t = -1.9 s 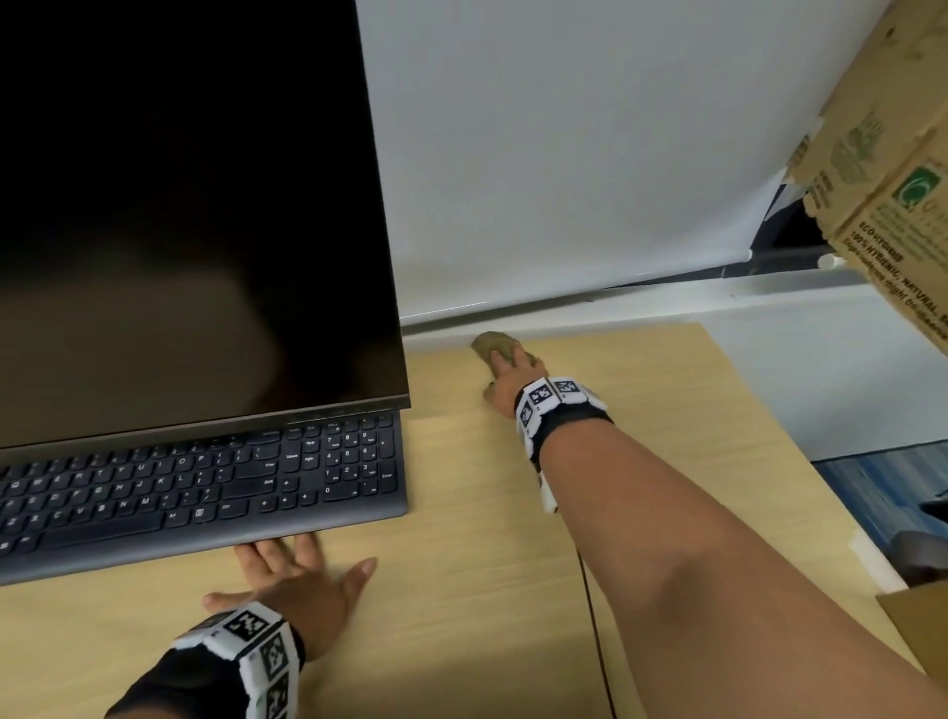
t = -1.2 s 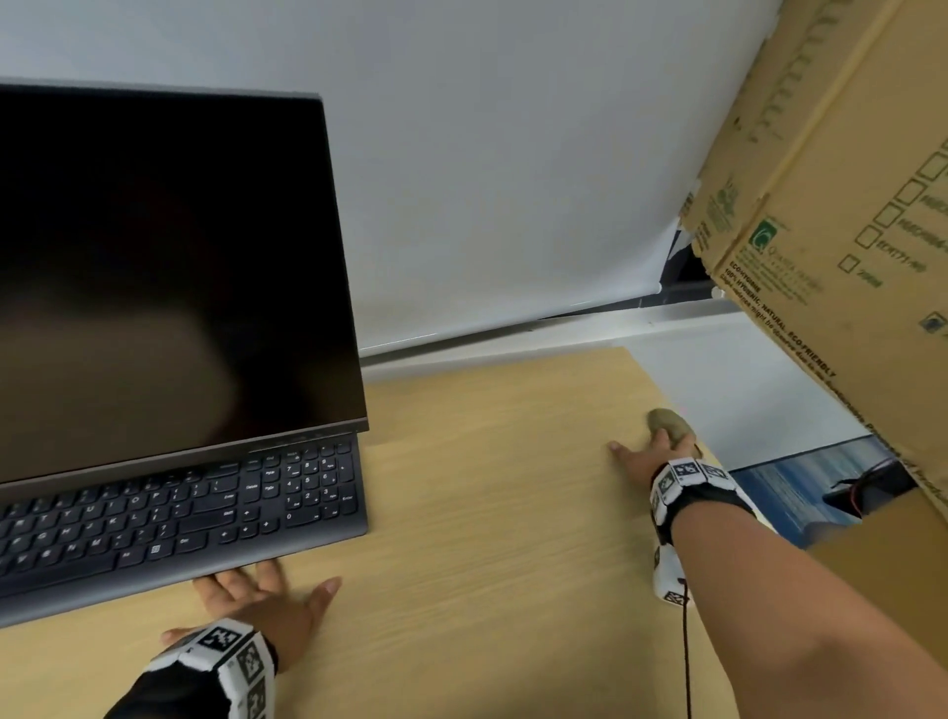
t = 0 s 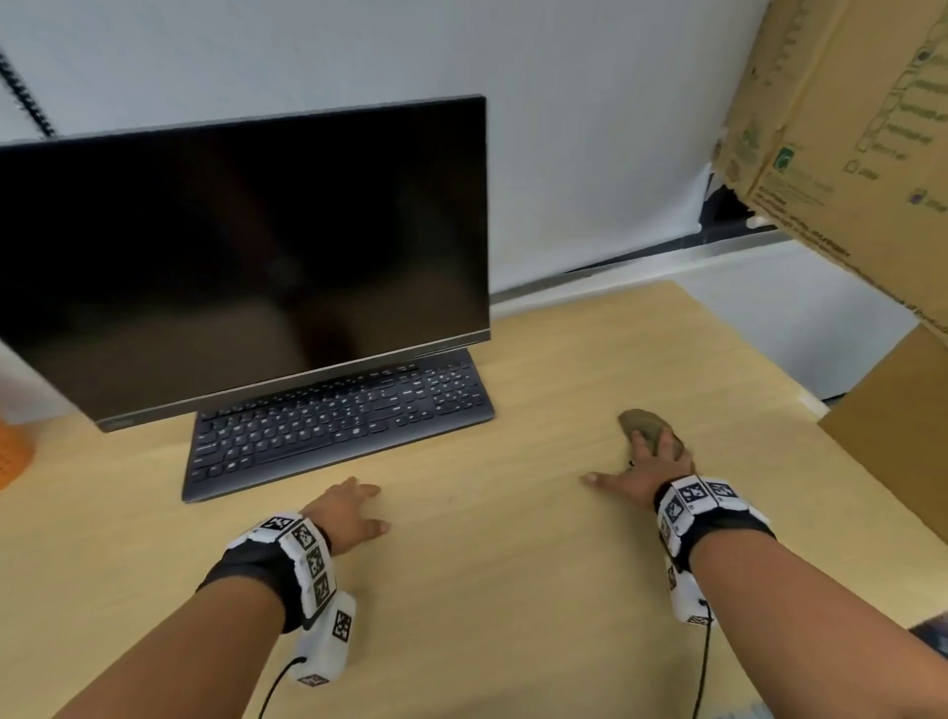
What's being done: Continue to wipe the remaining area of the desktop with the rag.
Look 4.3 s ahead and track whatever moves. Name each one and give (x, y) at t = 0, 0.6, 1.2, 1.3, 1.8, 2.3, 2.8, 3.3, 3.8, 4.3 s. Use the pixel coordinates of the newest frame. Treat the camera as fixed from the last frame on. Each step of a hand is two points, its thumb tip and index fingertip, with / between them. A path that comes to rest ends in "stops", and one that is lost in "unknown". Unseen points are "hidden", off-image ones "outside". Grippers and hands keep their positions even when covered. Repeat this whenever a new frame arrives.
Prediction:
olive-green rag: (649, 431) (280, 509) (428, 446) (404, 450) (80, 548) (156, 396) (156, 415) outside (139, 565) outside
left hand: (389, 521)/(375, 480) (109, 687)/(79, 575) outside outside/(0, 620) outside outside outside outside outside outside
right hand: (585, 473)/(636, 430) (207, 615)/(278, 513) (373, 487)/(432, 446) (341, 497)/(407, 447) (15, 659)/(93, 549) (111, 433)/(167, 396) (89, 458)/(163, 412) outside (137, 627)/(136, 568) outside

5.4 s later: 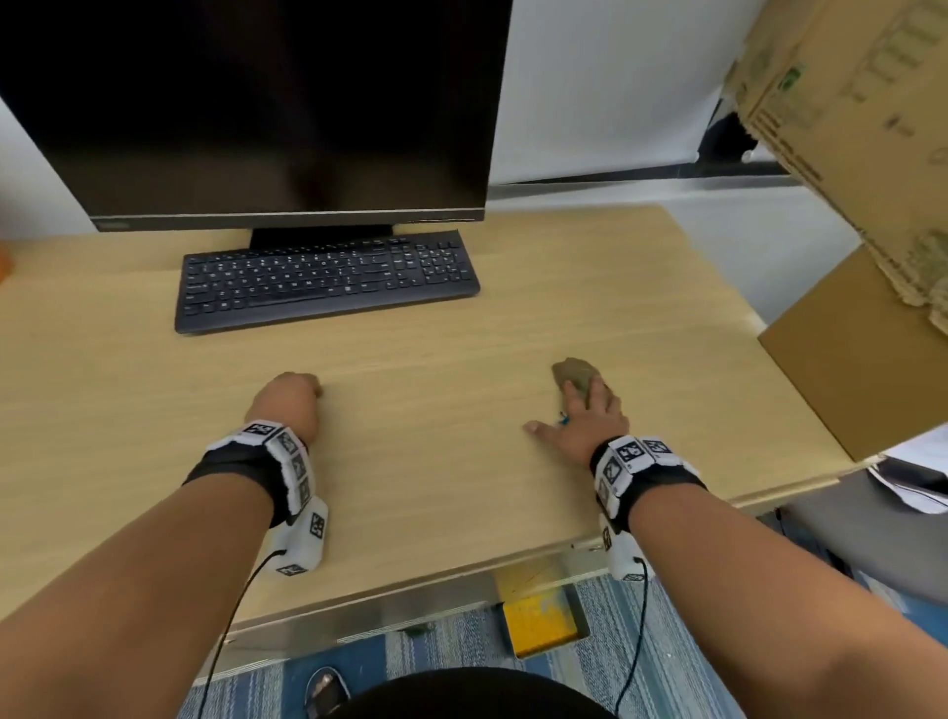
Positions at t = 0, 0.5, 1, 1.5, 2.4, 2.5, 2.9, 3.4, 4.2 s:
olive-green rag: (578, 378) (775, 407) (592, 384) (277, 418) outside outside outside (164, 489) (475, 387)
left hand: (302, 399)/(310, 389) (310, 426)/(326, 401) (205, 458)/(223, 429) (29, 503)/(54, 462) outside outside outside (83, 453)/(98, 424) (343, 409)/(344, 365)
right hand: (530, 425)/(565, 383) (719, 415)/(760, 410) (537, 411)/(581, 387) (199, 486)/(271, 415) outside outside outside (197, 507)/(158, 498) (492, 434)/(467, 394)

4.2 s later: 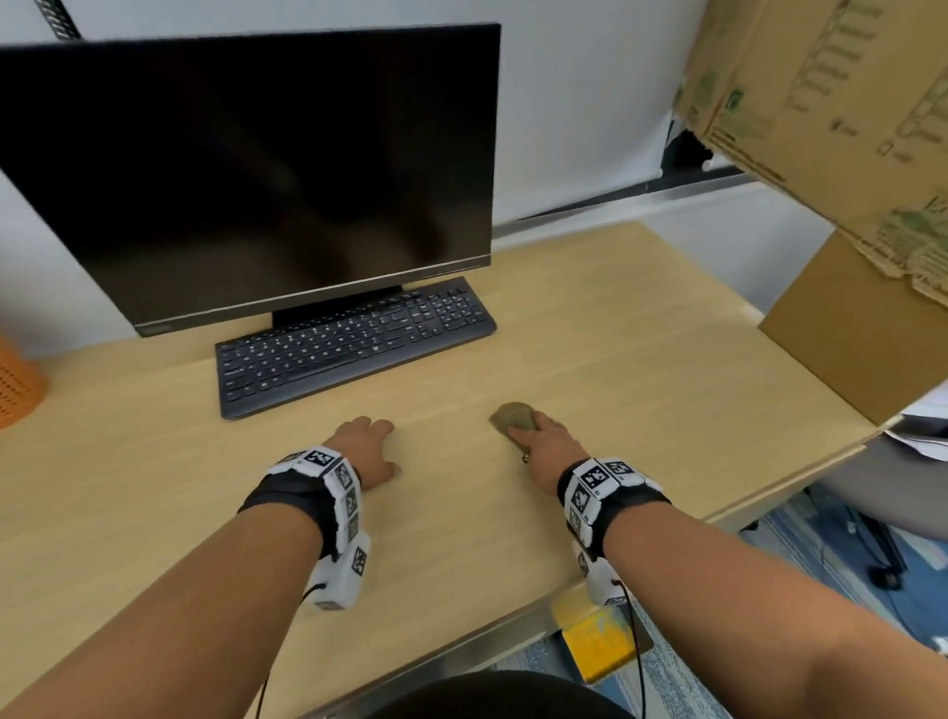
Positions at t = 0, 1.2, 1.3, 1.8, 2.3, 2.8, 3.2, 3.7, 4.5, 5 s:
olive-green rag: (515, 420) (812, 400) (771, 399) (549, 397) (291, 488) outside outside outside outside outside
orange basket of purple flowers: (15, 383) (15, 383) (15, 383) (15, 383) (15, 383) (15, 383) (15, 383) (15, 383) (15, 383) outside
left hand: (400, 464)/(390, 422) (511, 466)/(491, 407) (511, 467)/(491, 409) (478, 426)/(457, 419) (218, 538)/(236, 503) outside outside outside outside outside
right hand: (542, 462)/(508, 428) (781, 430)/(779, 427) (795, 454)/(791, 449) (571, 410)/(533, 398) (344, 481)/(300, 488) (96, 584)/(47, 589) outside outside outside outside

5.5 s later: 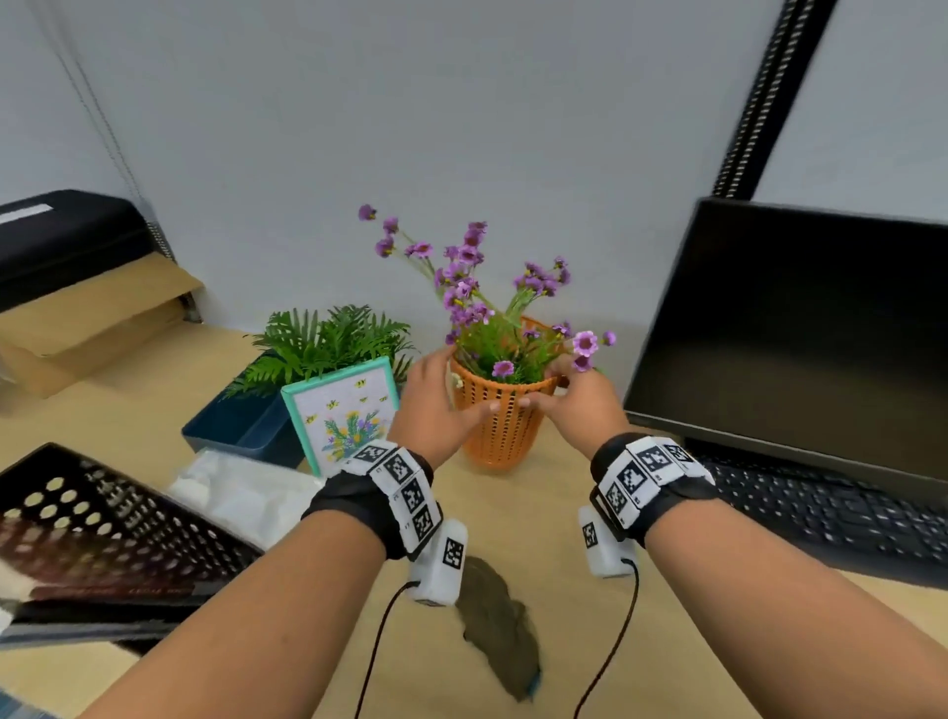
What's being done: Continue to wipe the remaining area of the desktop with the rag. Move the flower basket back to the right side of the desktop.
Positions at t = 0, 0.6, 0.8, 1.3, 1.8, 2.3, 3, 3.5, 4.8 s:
orange basket of purple flowers: (504, 400) (822, 528) outside outside outside outside outside stops
black perforated file rack with books: (104, 549) (104, 549) (104, 549) (104, 549) (104, 549) (104, 549) (104, 549) (104, 549) (158, 577)
left hand: (497, 403)/(455, 347) (854, 538)/(808, 467) outside outside outside outside outside (740, 600)/(718, 596) (129, 608)/(79, 616)
right hand: (519, 394)/(539, 376) (895, 550)/(940, 535) outside outside outside outside outside (832, 639)/(802, 640) (213, 630)/(240, 590)

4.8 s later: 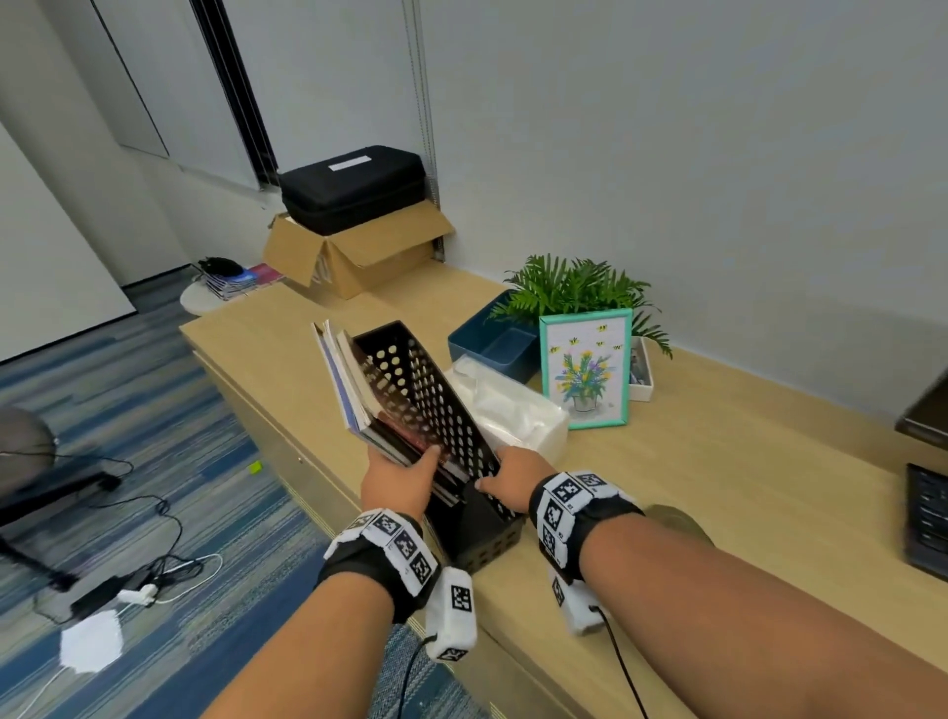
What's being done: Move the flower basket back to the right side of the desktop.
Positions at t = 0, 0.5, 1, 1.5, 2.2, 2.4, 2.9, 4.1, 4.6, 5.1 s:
black perforated file rack with books: (427, 437) (417, 407) (708, 411) outside outside outside outside outside outside outside
left hand: (434, 443)/(401, 438) (398, 432)/(388, 448) (678, 428)/(674, 452) outside outside outside outside outside outside (707, 433)/(695, 406)
right hand: (476, 482)/(489, 463) (490, 436)/(478, 423) (806, 491)/(780, 454) outside unknown

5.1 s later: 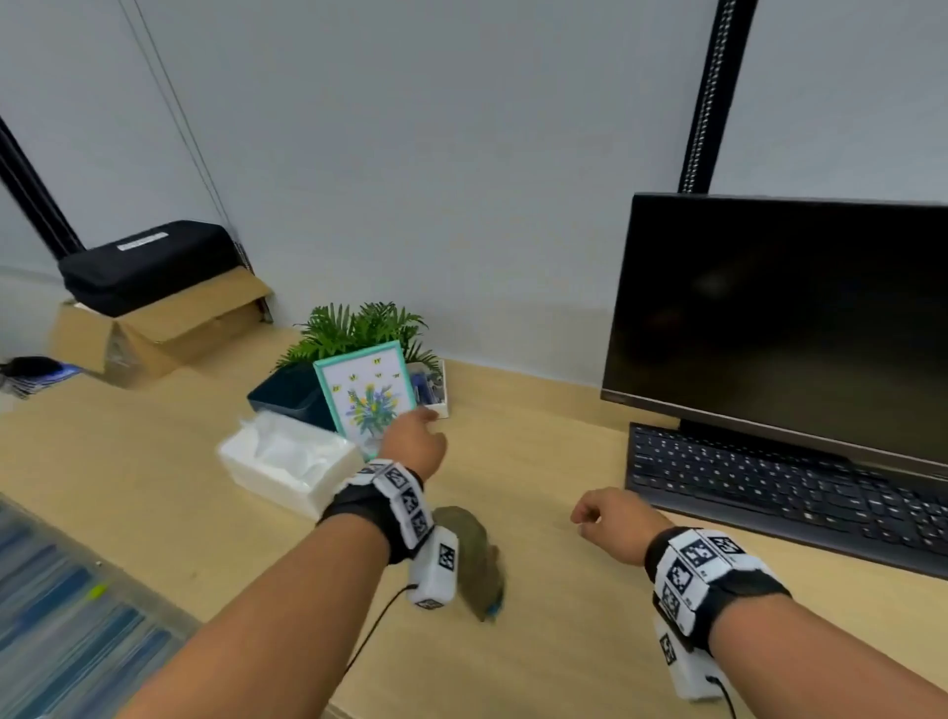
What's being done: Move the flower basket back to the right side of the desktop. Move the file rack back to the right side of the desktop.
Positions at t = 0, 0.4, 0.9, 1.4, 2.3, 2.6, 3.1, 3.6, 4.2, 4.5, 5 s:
teal-framed flower picture: (367, 397) (359, 392) (400, 405) (520, 442) outside outside outside outside stops
left hand: (438, 434)/(435, 413) (342, 385)/(301, 371) (384, 394)/(383, 386) (526, 419)/(533, 414) outside outside outside outside outside outside outside
right hand: (582, 521)/(570, 519) (504, 473)/(500, 470) (470, 444)/(478, 428) (563, 459)/(562, 442) outside outside outside outside outside outside outside

